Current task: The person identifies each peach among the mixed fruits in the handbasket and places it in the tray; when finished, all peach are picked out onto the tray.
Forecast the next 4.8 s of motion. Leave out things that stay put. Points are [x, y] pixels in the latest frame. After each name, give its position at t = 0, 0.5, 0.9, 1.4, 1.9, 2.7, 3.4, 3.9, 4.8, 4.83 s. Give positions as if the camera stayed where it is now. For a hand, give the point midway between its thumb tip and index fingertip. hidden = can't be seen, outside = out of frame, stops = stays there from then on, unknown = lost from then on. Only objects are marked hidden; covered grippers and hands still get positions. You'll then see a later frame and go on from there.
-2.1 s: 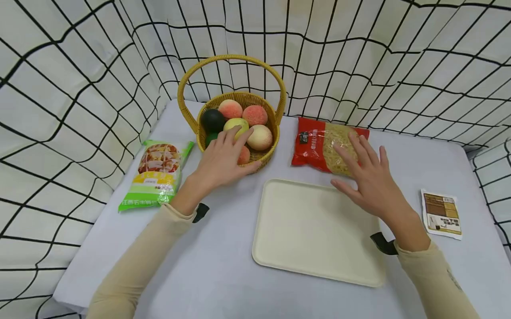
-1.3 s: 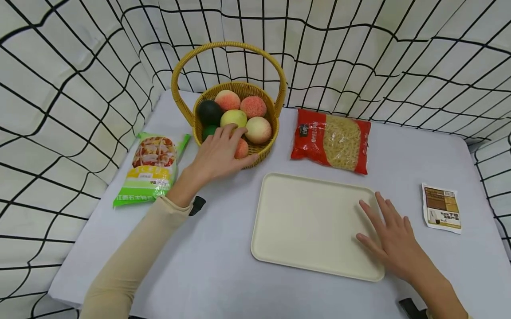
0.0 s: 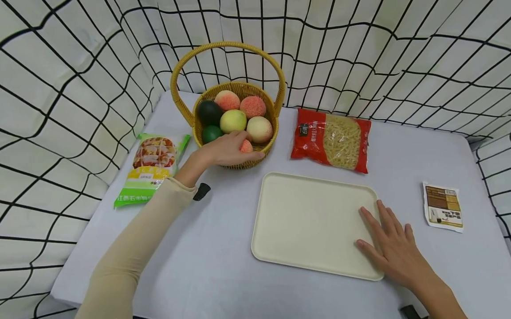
pink and cream peach: [244, 147] [245, 143] [244, 134] [250, 134] [270, 152] [288, 171] [290, 194] [294, 199] stops
left hand: [246, 150] [248, 147] [246, 137] [252, 136] [273, 155] [291, 175] [291, 196] [293, 202] stops

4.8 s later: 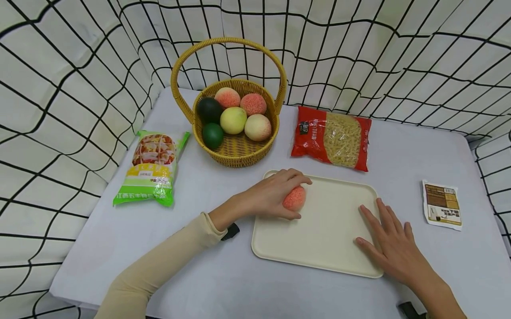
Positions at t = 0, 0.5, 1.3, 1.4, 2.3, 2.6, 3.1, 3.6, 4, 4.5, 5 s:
pink and cream peach: [227, 98] [227, 98] [227, 98] [227, 98] [227, 98] [236, 100] [237, 104] [236, 102] [236, 88] [241, 90] [243, 101]
left hand: [295, 200] [295, 189] [262, 112] [256, 105] [238, 91] [239, 93] [241, 96] [238, 92] [231, 91] [236, 94] [238, 104]

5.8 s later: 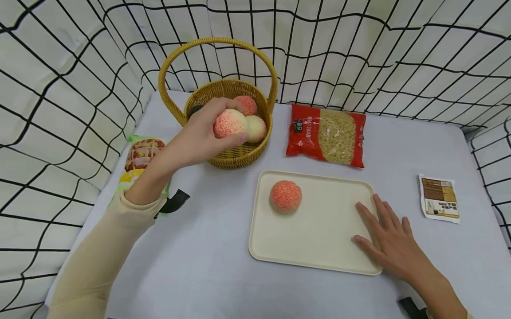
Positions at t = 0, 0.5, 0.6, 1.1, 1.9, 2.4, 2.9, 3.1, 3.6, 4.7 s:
pink and cream peach: [230, 126] [262, 185] [261, 189] [270, 218] [285, 246] [285, 246] [283, 246] [283, 247] [281, 240] [281, 240]
left hand: [236, 126] [266, 186] [266, 190] [275, 223] [285, 252] [285, 250] [286, 252] [287, 254] [296, 249] [256, 122]

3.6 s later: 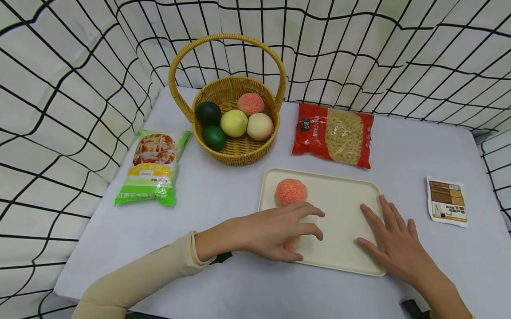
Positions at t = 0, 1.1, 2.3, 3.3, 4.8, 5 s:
pink and cream peach: [251, 105] [251, 105] [251, 105] [259, 108] [254, 102] [260, 113]
left hand: [300, 247] [264, 120] [252, 94] [259, 114] [255, 105] [262, 116]

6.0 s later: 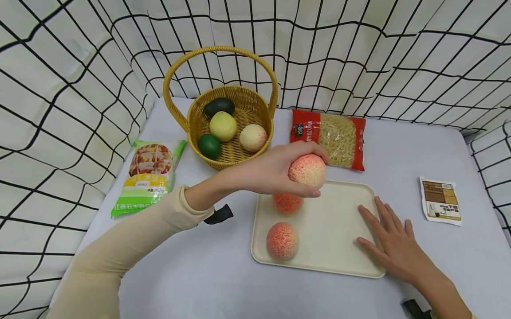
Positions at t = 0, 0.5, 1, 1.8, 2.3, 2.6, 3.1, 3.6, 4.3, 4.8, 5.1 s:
pink and cream peach: [307, 173] [328, 194] [338, 215] [332, 239] [333, 243] [333, 243] [334, 243] [336, 239] [331, 235] stops
left hand: [312, 179] [333, 201] [340, 224] [330, 246] [330, 250] [329, 252] [332, 249] [335, 244] [314, 178] [272, 129] [256, 122]

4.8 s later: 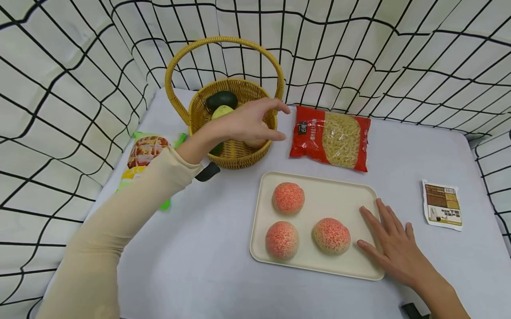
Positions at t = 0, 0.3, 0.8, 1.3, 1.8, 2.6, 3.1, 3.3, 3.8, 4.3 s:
small cream and pink peach: [255, 140] [255, 140] [255, 140] [258, 132] [260, 132] [257, 117] [285, 135] [299, 145] [332, 180] [337, 198]
left hand: [277, 127] [260, 118] [263, 123] [264, 134] [263, 136] [257, 125] [284, 143] [297, 154] [326, 188] [331, 202]

